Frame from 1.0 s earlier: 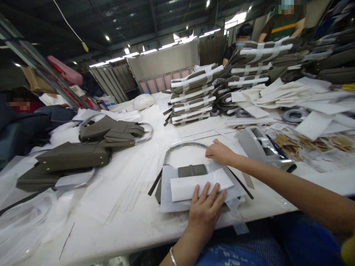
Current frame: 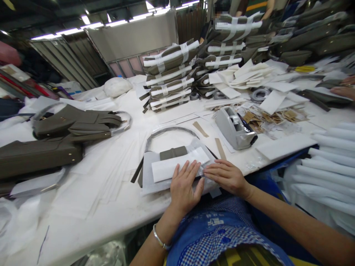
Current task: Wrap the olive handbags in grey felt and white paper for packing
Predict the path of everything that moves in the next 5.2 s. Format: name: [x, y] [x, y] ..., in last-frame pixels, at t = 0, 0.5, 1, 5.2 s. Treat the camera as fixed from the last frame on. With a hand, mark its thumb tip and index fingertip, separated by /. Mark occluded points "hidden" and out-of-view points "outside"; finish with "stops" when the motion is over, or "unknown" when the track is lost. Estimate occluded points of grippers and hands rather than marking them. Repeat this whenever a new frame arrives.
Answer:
right hand: [213, 178]/[204, 175] [216, 184]/[209, 182] [221, 190]/[210, 188] [236, 118]/[235, 124]

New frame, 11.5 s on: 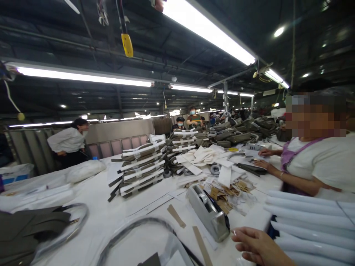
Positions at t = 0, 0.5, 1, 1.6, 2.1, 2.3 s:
piece of clear tape: [232, 233] [237, 240] [236, 254] outside outside outside
right hand: [232, 230]/[233, 235] [235, 234]/[235, 239] [240, 259]/[236, 259] outside outside outside

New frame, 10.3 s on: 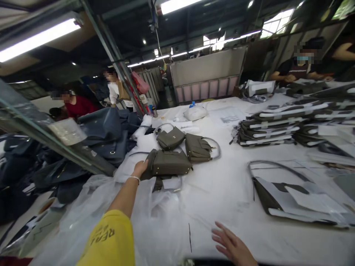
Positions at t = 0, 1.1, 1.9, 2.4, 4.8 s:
olive handbag with gold studs: [171, 163] [186, 146] [246, 154] [245, 152] hidden
olive handbag with loose strap: hidden [170, 156] [211, 164] [211, 164] hidden

